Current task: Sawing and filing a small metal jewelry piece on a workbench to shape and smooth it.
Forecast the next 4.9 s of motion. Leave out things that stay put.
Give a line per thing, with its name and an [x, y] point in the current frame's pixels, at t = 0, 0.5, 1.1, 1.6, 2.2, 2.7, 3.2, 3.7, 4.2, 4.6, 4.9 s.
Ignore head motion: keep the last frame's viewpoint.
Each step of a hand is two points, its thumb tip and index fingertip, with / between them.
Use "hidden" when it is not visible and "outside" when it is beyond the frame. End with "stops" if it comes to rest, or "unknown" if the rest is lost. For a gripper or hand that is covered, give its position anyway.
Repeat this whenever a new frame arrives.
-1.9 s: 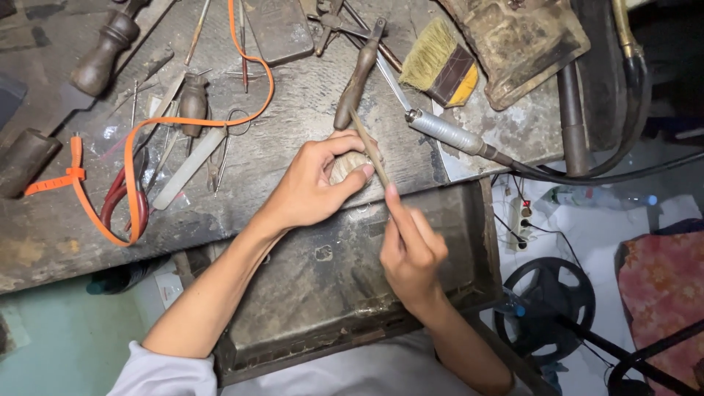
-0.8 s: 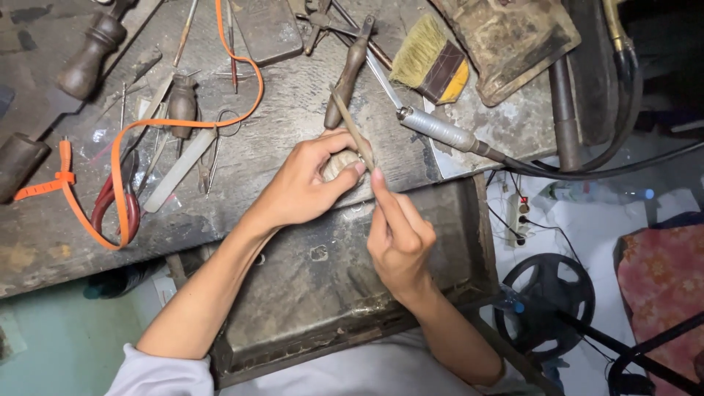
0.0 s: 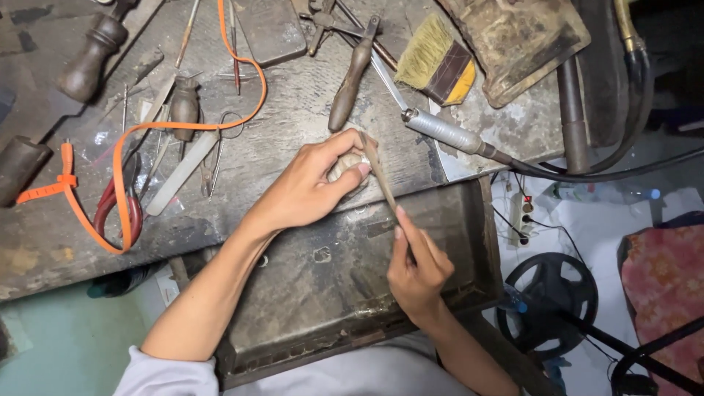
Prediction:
long thin metal file: [384, 184] [388, 201] [380, 179] [389, 200] [385, 189] [390, 200] [388, 192] [387, 177] [388, 170] [376, 168] [387, 199]
right hand: [401, 227]/[396, 210] [405, 239]/[399, 222] [402, 226]/[393, 210] [407, 239]/[399, 222] [401, 228]/[396, 215] [405, 239]/[398, 224] [406, 235]/[399, 220] [403, 226]/[397, 213] [401, 217]/[397, 204] [391, 212]/[386, 200] [399, 241]/[396, 227]

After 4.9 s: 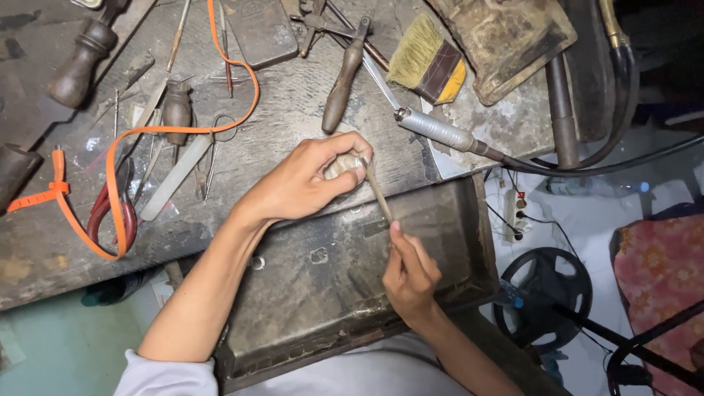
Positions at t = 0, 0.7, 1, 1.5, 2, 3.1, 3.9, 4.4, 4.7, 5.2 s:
long thin metal file: [381, 198] [376, 190] [383, 182] [366, 157] [361, 156] [391, 162] [393, 152] [387, 186] [389, 192] [363, 157]
left hand: [362, 177]/[369, 168] [359, 173]/[369, 166] [354, 171]/[366, 160] [360, 173]/[361, 165] [359, 174]/[366, 162] [368, 169]/[354, 166] [378, 166]/[370, 150] [345, 161]/[360, 154] [348, 161]/[364, 154] [349, 164]/[367, 154]
right hand: [394, 239]/[390, 226] [391, 232]/[387, 217] [400, 233]/[393, 215] [384, 211]/[377, 196] [385, 211]/[375, 196] [404, 205]/[417, 188] [405, 210]/[410, 187] [412, 225]/[405, 209] [414, 226]/[408, 211] [394, 201]/[383, 192]

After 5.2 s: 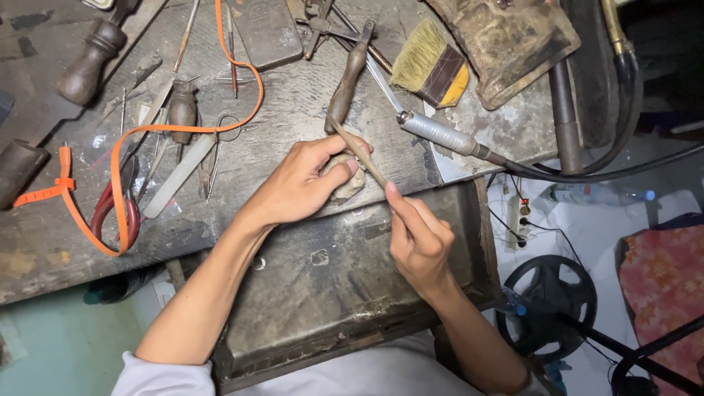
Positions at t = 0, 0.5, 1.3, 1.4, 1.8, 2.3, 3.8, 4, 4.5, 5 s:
long thin metal file: [365, 158] [347, 138] [382, 184] [365, 161] [381, 171] [394, 199] [368, 162] [344, 140] [335, 133] [350, 144]
right hand: [395, 202]/[385, 194] [381, 187]/[370, 175] [409, 223]/[399, 212] [394, 206]/[384, 196] [405, 215]/[398, 200] [420, 234]/[410, 222] [399, 201]/[387, 192] [387, 186]/[373, 176] [382, 177]/[365, 168] [392, 190]/[375, 177]

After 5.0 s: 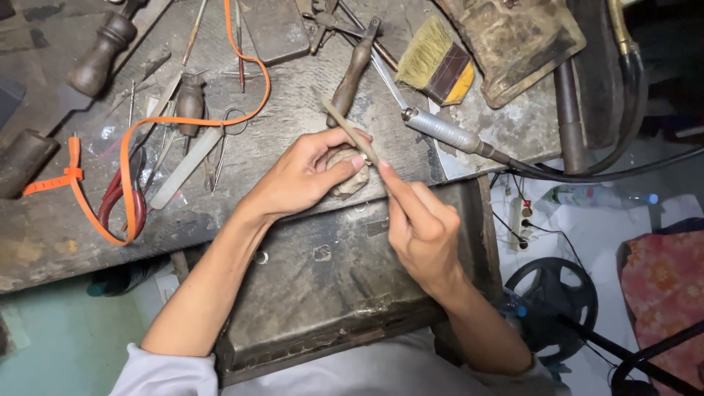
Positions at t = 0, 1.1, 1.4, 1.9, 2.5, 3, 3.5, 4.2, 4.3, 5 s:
long thin metal file: [356, 139] [388, 174] [390, 175] [358, 143] [391, 187] [390, 194] [346, 120] [347, 116] [359, 121] [365, 124]
left hand: [359, 162]/[374, 148] [365, 167]/[364, 153] [364, 167]/[369, 155] [363, 171]/[372, 153] [367, 170]/[371, 161] [362, 169]/[372, 158] [367, 171]/[374, 160] stops
right hand: [397, 185]/[380, 172] [420, 215]/[408, 199] [426, 212]/[415, 199] [402, 191]/[382, 179] [413, 227]/[406, 211] [410, 237]/[405, 222] [384, 179]/[369, 164] [380, 182]/[366, 167] [388, 184]/[376, 166] [392, 187]/[381, 168]

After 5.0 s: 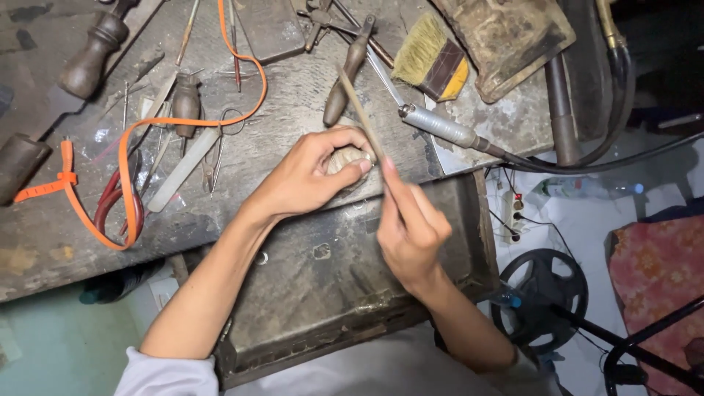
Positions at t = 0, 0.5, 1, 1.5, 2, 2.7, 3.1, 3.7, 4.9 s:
long thin metal file: [364, 119] [365, 142] [389, 188] [378, 165] [343, 118] [345, 123] [391, 186] [392, 188] [381, 156]
right hand: [392, 181]/[381, 163] [393, 195]/[381, 183] [408, 230]/[401, 218] [402, 211]/[395, 194] [383, 177]/[367, 161] [389, 182]/[372, 165] [416, 221]/[406, 207] [418, 226]/[407, 211] [416, 210]/[401, 190]

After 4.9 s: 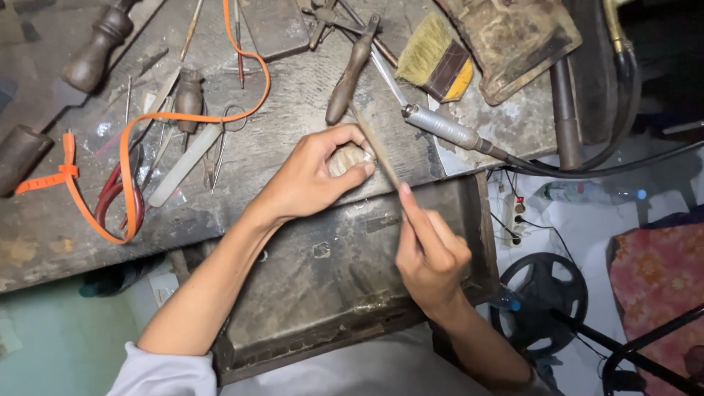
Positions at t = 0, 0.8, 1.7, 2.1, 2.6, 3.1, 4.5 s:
long thin metal file: [381, 154] [392, 186] [367, 150] [385, 176] [393, 194] [361, 136] [389, 183]
right hand: [414, 210]/[400, 189] [415, 227]/[406, 212] [395, 200]/[383, 185] [407, 221]/[400, 207] [415, 231]/[406, 218] [388, 191]/[378, 178] [414, 225]/[405, 209]

